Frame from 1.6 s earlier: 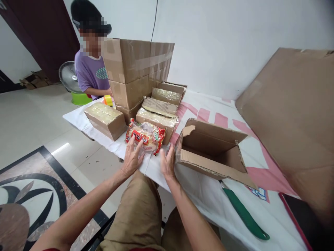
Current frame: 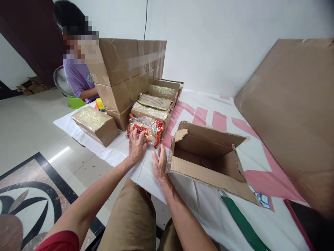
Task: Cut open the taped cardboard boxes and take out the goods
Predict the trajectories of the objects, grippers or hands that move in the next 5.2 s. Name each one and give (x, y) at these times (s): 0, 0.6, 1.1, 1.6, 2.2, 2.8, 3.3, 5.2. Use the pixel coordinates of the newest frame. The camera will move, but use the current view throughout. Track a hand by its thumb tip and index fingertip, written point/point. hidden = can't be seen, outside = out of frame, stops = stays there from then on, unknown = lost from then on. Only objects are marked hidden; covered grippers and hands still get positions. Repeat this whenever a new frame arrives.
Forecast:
red snack packet: (145, 130) (149, 121) (176, 126) stops
open empty cardboard box: (210, 160) (210, 160) (210, 160) (208, 159) (210, 159) (209, 161) (142, 137) (138, 127)
left hand: (144, 143)/(144, 133) (149, 134)/(149, 124) (141, 155)/(142, 140) (175, 167)/(174, 142) (180, 161)/(180, 147) (178, 161)/(175, 153) (118, 137)/(119, 134) (80, 115)/(75, 114)
right hand: (153, 151)/(159, 143) (154, 151)/(158, 144) (148, 165)/(148, 152) (252, 241)/(238, 229) (239, 180)/(236, 162) (230, 179)/(232, 166) (160, 154)/(165, 140) (104, 146)/(107, 131)

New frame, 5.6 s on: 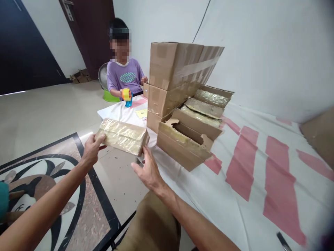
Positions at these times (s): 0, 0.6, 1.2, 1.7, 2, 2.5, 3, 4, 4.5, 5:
open empty cardboard box: (186, 139) (186, 139) (187, 145) (184, 139) (183, 133) (187, 135) stops
cardboard box with yellowish tape: (123, 137) (231, 218) (245, 213) (244, 214) (243, 213) (245, 213) (255, 230) (248, 228) (236, 224) (235, 223)
green utility knife: (284, 243) (284, 243) (284, 243) (284, 243) (284, 243) (284, 243) (284, 243) (280, 233) (243, 208) (236, 203)
left hand: (107, 134)/(104, 134) (191, 213)/(179, 190) (194, 180)/(171, 153) (196, 166)/(170, 143) (195, 159)/(172, 138) (207, 181)/(192, 159) (212, 203)/(199, 175) (212, 203)/(222, 179) stops

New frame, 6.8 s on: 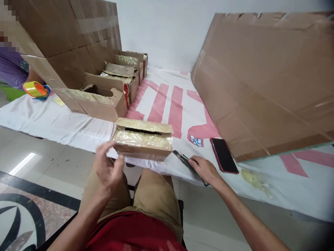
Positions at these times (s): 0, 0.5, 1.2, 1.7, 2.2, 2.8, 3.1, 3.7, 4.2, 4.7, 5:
green utility knife: (190, 166) (187, 175) (187, 193) (189, 192) (186, 193) (189, 162) (191, 157) (184, 161) stops
scrap of clear tape: hidden hidden (256, 180) (258, 181) (258, 184) (247, 181) (227, 177) (210, 188) (272, 191) (257, 183) (269, 186)
left hand: (124, 154)/(119, 144) (194, 186)/(185, 182) (192, 210)/(183, 204) (193, 209)/(183, 204) (190, 207)/(180, 203) (186, 166)/(185, 168) (194, 171)/(194, 166) (204, 183)/(199, 185) (212, 206)/(206, 209) (196, 206)/(192, 210) (201, 203)/(197, 208)
right hand: (189, 159)/(190, 164) (191, 170)/(189, 174) (261, 177)/(258, 177) (261, 181)/(259, 181) (263, 184)/(259, 183) (247, 182)/(245, 184) (230, 178)/(229, 184) (217, 183)/(219, 191) (269, 183)/(273, 192) (261, 186)/(255, 184) (271, 187)/(268, 188)

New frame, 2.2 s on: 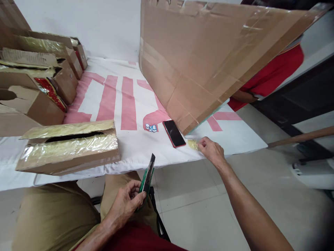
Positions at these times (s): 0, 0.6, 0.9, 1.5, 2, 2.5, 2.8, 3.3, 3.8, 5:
green utility knife: (147, 178) (147, 147) (145, 143) (141, 149) stops
scrap of clear tape: (197, 145) (187, 146) (173, 150) (160, 166) (203, 147) (196, 144) (201, 144) (162, 163) (204, 153) hidden
left hand: (148, 191)/(144, 189) (143, 153)/(143, 155) (148, 156)/(148, 151) (154, 164)/(152, 167) (165, 180)/(162, 184) (155, 186)/(154, 191) (157, 182)/(156, 187) (161, 164)/(160, 167) (166, 177)/(164, 174) (116, 209)/(123, 204)
right hand: (199, 144)/(198, 143) (188, 147)/(187, 149) (175, 149)/(175, 155) (162, 160)/(167, 165) (200, 142)/(204, 148) (198, 146)/(196, 145) (202, 144)/(201, 146) (166, 157)/(168, 163) (204, 150)/(205, 154) (201, 149)/(197, 147)

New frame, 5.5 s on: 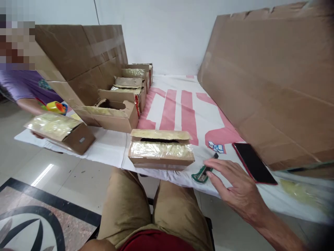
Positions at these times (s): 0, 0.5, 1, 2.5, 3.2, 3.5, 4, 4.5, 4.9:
cardboard box with yellowish tape: (161, 149) (154, 146) (150, 146) (165, 150) (163, 147) (168, 147) (167, 143) stops
green and white drink carton: hidden hidden hidden (147, 150) (145, 149) (144, 149) (168, 132) (167, 166) hidden
taped cardboard box with small white label: (62, 132) (62, 132) (68, 125) (62, 127) stops
right hand: (208, 168)/(202, 162) (160, 158)/(157, 145) (153, 149)/(154, 137) (167, 146)/(158, 139) unknown

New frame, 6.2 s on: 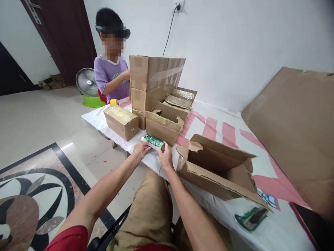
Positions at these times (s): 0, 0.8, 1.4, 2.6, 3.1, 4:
cardboard box with yellowish tape: (219, 171) (219, 171) (219, 171) (152, 140) (152, 140) (160, 129)
green and white drink carton: (154, 142) (159, 139) (167, 140) hidden hidden hidden
left hand: (145, 136)/(146, 138) (155, 141)/(153, 140) (193, 179)/(193, 156) (139, 134)/(132, 131) (156, 158)/(140, 142) unknown
right hand: (158, 149)/(162, 141) (162, 150)/(164, 143) (255, 221)/(257, 205) (165, 164)/(174, 150) (161, 168)/(170, 150) (169, 147)/(175, 137)

